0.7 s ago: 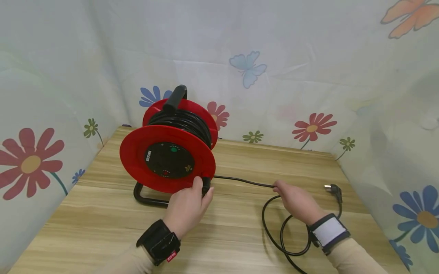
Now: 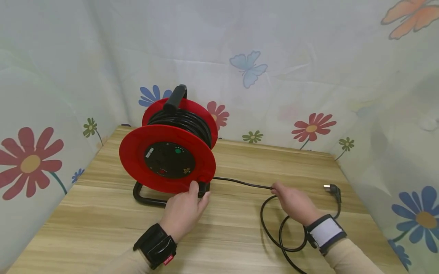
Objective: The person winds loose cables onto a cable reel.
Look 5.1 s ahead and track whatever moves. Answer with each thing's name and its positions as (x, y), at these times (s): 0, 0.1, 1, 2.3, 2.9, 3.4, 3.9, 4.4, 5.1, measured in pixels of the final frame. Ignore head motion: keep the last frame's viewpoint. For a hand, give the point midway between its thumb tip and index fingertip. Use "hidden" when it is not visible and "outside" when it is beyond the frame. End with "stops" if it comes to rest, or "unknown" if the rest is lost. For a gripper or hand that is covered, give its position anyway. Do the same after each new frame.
black cable with plug: (273, 197) (273, 197) (276, 197) (315, 213) (308, 214) (297, 213) (287, 212) (276, 210) (265, 207)
left hand: (206, 193) (206, 193) (202, 196) (194, 198) (185, 199) (174, 196) (163, 196) (149, 191) (139, 181)
right hand: (274, 191) (273, 191) (280, 192) (321, 194) (305, 197) (293, 197) (283, 196) (272, 193) (258, 190)

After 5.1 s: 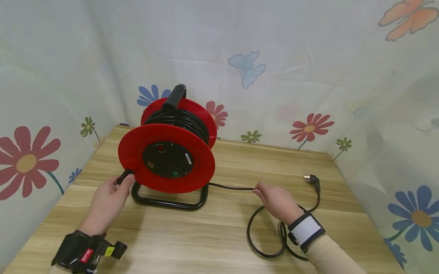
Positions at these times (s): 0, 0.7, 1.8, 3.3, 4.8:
black cable with plug: (264, 207) (250, 207) (288, 197) (285, 198) (265, 210)
left hand: (138, 181) (133, 167) (131, 165) (150, 146) (189, 151)
right hand: (257, 190) (242, 189) (306, 197) (309, 198) (283, 197)

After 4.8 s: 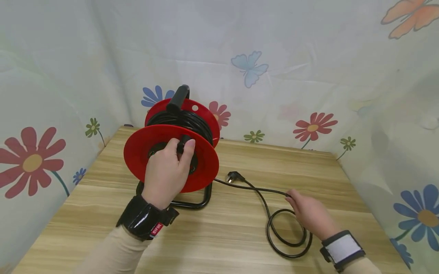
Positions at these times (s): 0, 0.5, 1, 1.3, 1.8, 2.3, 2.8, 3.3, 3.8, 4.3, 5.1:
black cable with plug: (269, 209) (266, 213) (264, 215) (264, 215) (262, 216) (261, 217) (257, 216) (257, 214) (277, 203) (289, 203) (292, 193)
left hand: (193, 150) (207, 160) (213, 167) (215, 170) (215, 174) (216, 177) (215, 185) (214, 186) stops
right hand: (287, 196) (278, 195) (271, 194) (269, 193) (264, 194) (260, 193) (253, 192) (257, 193) (295, 193) (310, 196) (307, 192)

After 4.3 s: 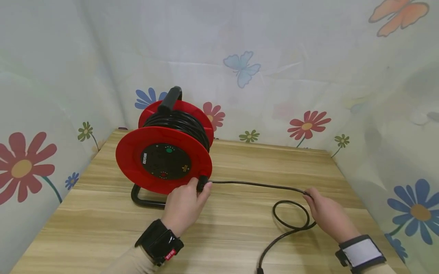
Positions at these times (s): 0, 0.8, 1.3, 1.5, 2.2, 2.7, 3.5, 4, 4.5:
black cable with plug: (285, 202) (287, 192) (287, 194) (287, 194) (285, 196) (284, 197) (298, 197) (314, 162) (304, 181)
left hand: (209, 188) (208, 190) (205, 193) (203, 194) (197, 198) (191, 199) stops
right hand: (306, 195) (302, 190) (300, 190) (299, 190) (294, 191) (292, 189) (304, 203) (331, 164) (318, 185)

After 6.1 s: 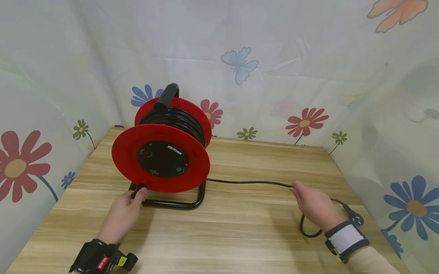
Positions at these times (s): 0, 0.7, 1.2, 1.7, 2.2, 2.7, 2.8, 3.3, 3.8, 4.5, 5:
black cable with plug: (288, 186) (274, 187) (263, 189) (285, 188) (289, 176) (284, 181) (284, 182) (282, 183) (280, 184) (277, 186) (275, 187)
left hand: (150, 194) (134, 182) (129, 173) (127, 167) (127, 167) (129, 161) (129, 160) (138, 151) (152, 148) (167, 149) (172, 150)
right hand: (292, 189) (276, 190) (266, 192) (309, 206) (331, 189) (320, 188) (319, 189) (310, 190) (304, 191) (298, 193) (296, 193)

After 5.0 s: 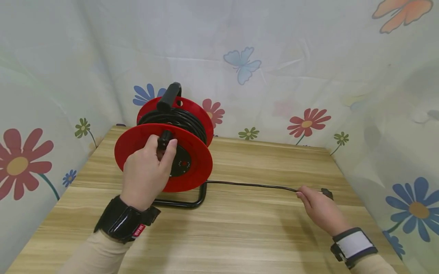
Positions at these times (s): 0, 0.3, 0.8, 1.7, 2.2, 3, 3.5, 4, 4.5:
black cable with plug: (277, 187) (277, 187) (275, 188) (272, 189) (265, 189) (273, 180) (275, 181) (273, 180) (271, 181)
left hand: (175, 150) (179, 150) (183, 152) (193, 157) (203, 165) (209, 178) (210, 181) (207, 189) (205, 191)
right hand: (298, 194) (296, 193) (293, 194) (287, 195) (279, 194) (294, 187) (308, 190) stops

